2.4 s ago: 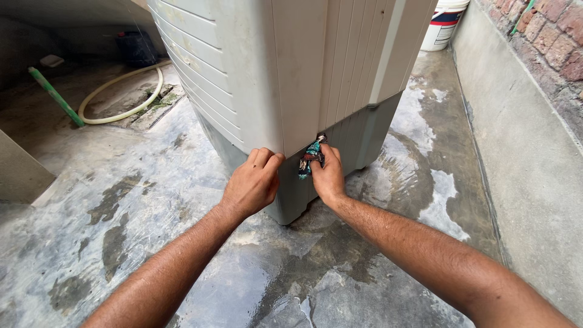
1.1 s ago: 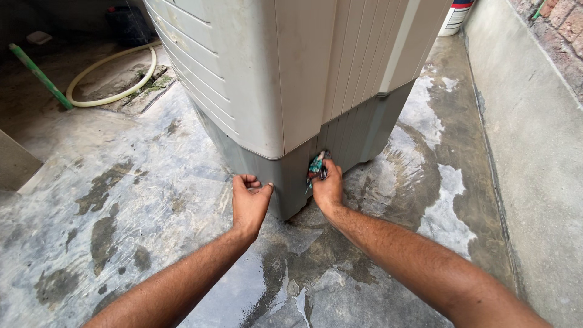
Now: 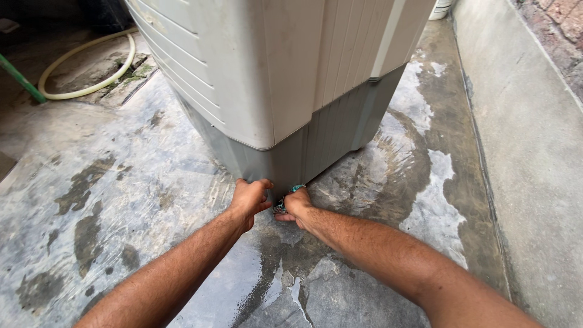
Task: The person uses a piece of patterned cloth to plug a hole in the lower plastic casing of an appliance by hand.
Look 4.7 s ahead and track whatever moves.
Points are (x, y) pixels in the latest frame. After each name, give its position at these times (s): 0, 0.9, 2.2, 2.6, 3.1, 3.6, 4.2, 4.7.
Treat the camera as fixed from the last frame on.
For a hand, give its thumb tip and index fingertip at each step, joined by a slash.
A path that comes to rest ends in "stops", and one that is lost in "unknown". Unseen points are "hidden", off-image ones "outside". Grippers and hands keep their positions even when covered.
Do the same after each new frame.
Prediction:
teal patterned cloth: (289, 197) (288, 166) (267, 129) (247, 85) (262, 6) (260, 62) (263, 77) (283, 55)
left hand: (269, 184)/(252, 183) (269, 175)/(263, 179) (252, 143)/(233, 135) (254, 126)/(230, 101) (247, 130)/(221, 95) (252, 129)/(226, 74) (256, 131)/(232, 80) (262, 132)/(235, 81)
right hand: (287, 195)/(281, 191) (289, 167)/(292, 160) (272, 154)/(265, 141) (275, 97)/(248, 83) (281, 48)/(252, 7) (284, 94)/(250, 54) (281, 106)/(258, 68) (296, 77)/(283, 40)

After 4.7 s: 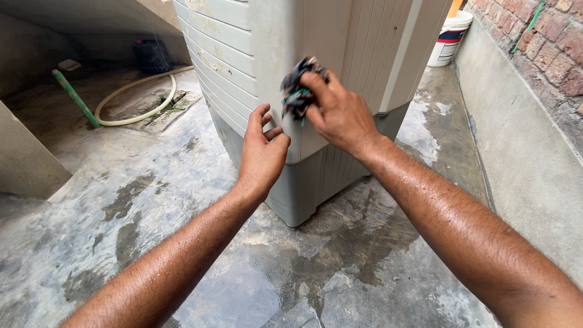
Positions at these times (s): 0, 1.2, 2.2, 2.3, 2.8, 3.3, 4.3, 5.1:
teal patterned cloth: (301, 87) (318, 86) (346, 72) (344, 76) (308, 77) (282, 110) (283, 134) (281, 117)
beige and grey plastic air cooler: (303, 97) (303, 97) (307, 98) (306, 98) (305, 97) (293, 94) (286, 104) (286, 104)
left hand: (282, 141)/(265, 104) (284, 152)/(269, 107) (309, 150)/(258, 103) (308, 150)/(257, 104) (287, 143)/(234, 94) (247, 139)/(193, 87) (264, 148)/(276, 117) (262, 137)/(265, 125)
right hand: (309, 103)/(301, 77) (310, 119)/(323, 84) (328, 102)/(334, 80) (325, 103)/(332, 81) (296, 109)/(306, 77) (295, 118)/(287, 112) (289, 139)/(282, 129) (286, 130)/(277, 119)

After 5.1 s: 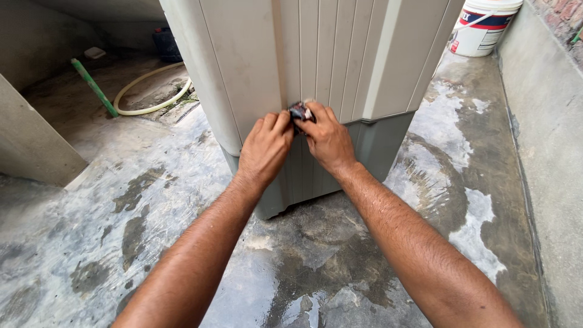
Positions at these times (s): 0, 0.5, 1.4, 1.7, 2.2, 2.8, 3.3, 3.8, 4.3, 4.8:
teal patterned cloth: (301, 115) (295, 157) (312, 139) (302, 149) (315, 138) (282, 141) (289, 148) (325, 140) (308, 141) (366, 132)
left hand: (279, 138)/(283, 124) (282, 182)/(280, 156) (269, 178)/(263, 171) (277, 162)/(279, 162) (261, 152)/(264, 152) (261, 155)/(265, 151) (275, 154)/(272, 157) (293, 150)/(288, 150) (295, 153)/(293, 145) (280, 166)/(278, 157)
right hand: (306, 130)/(297, 117) (304, 162)/(298, 147) (321, 138)/(332, 127) (294, 161)/(313, 142) (310, 143)/(328, 122) (281, 146)/(282, 139) (289, 157)/(288, 149) (337, 139)/(352, 124) (310, 155)/(304, 136) (363, 141)/(369, 123)

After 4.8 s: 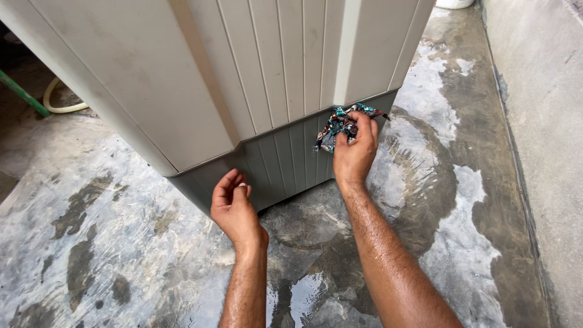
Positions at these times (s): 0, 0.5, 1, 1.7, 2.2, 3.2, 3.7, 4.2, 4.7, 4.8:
teal patterned cloth: (346, 126) (251, 160) (315, 141) (333, 169) (342, 144) (289, 174) (294, 171) (357, 143) (352, 186) (353, 187)
left hand: (238, 184)/(234, 171) (222, 192)/(225, 183) (227, 191)/(229, 179) (230, 190)/(230, 179) (240, 191)/(238, 178) (252, 196)/(253, 189) (247, 197)/(254, 191) (270, 199)/(275, 193) (322, 210)/(326, 206) (326, 209)/(329, 205)
right hand: (342, 136)/(349, 114) (245, 177)/(249, 153) (305, 153)/(311, 130) (338, 175)/(339, 156) (341, 161)/(347, 137) (271, 182)/(298, 165) (293, 172)/(302, 162) (356, 154)/(364, 133) (353, 188)/(355, 176) (353, 187)/(356, 178)

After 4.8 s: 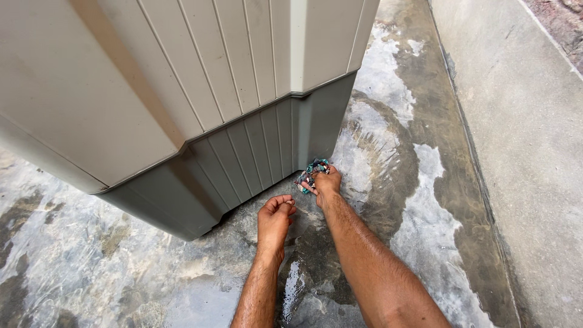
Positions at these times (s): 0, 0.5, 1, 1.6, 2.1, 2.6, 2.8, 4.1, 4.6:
teal patterned cloth: (313, 174) (330, 155) (334, 126) (319, 102) (284, 114) (290, 166) (297, 169) (322, 153) (260, 181)
left hand: (288, 202)/(292, 198) (289, 199)/(294, 193) (287, 196)/(292, 191) (277, 200)/(283, 194) (259, 201)/(266, 195) (249, 207)/(256, 200) (247, 207)/(254, 201) (246, 209)/(253, 205) (226, 210)/(233, 206)
right hand: (314, 174)/(315, 164) (328, 155)/(335, 146) (318, 130)/(338, 113) (301, 123)/(332, 80) (284, 132)/(281, 104) (292, 171)/(291, 156) (298, 171)/(301, 158) (315, 167)/(326, 149) (260, 189)/(258, 185)

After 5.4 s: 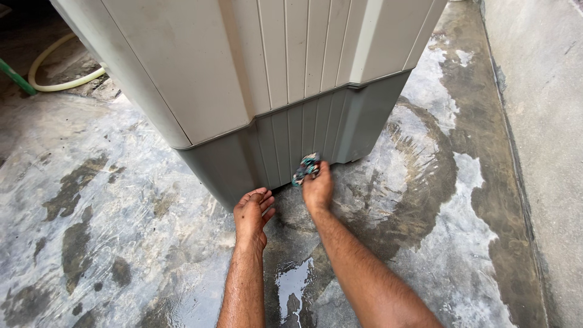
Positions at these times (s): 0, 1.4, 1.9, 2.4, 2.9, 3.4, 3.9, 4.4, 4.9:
teal patterned cloth: (306, 169) (268, 186) (248, 202) (244, 198) (252, 207) (236, 214) (270, 201) (242, 208) (241, 178)
left hand: (258, 194)/(264, 190) (229, 211)/(234, 207) (233, 215)/(233, 210) (233, 212)/(230, 209) (236, 219)/(237, 217) (222, 218)/(220, 210) (262, 216)/(262, 202) (227, 214)/(227, 210) (225, 190)/(222, 184)
right hand: (325, 163)/(318, 159) (264, 193)/(280, 184) (248, 202)/(247, 201) (244, 202)/(248, 196) (249, 211)/(255, 204) (244, 210)/(239, 211) (277, 198)/(275, 198) (241, 215)/(246, 205) (241, 180)/(244, 174)

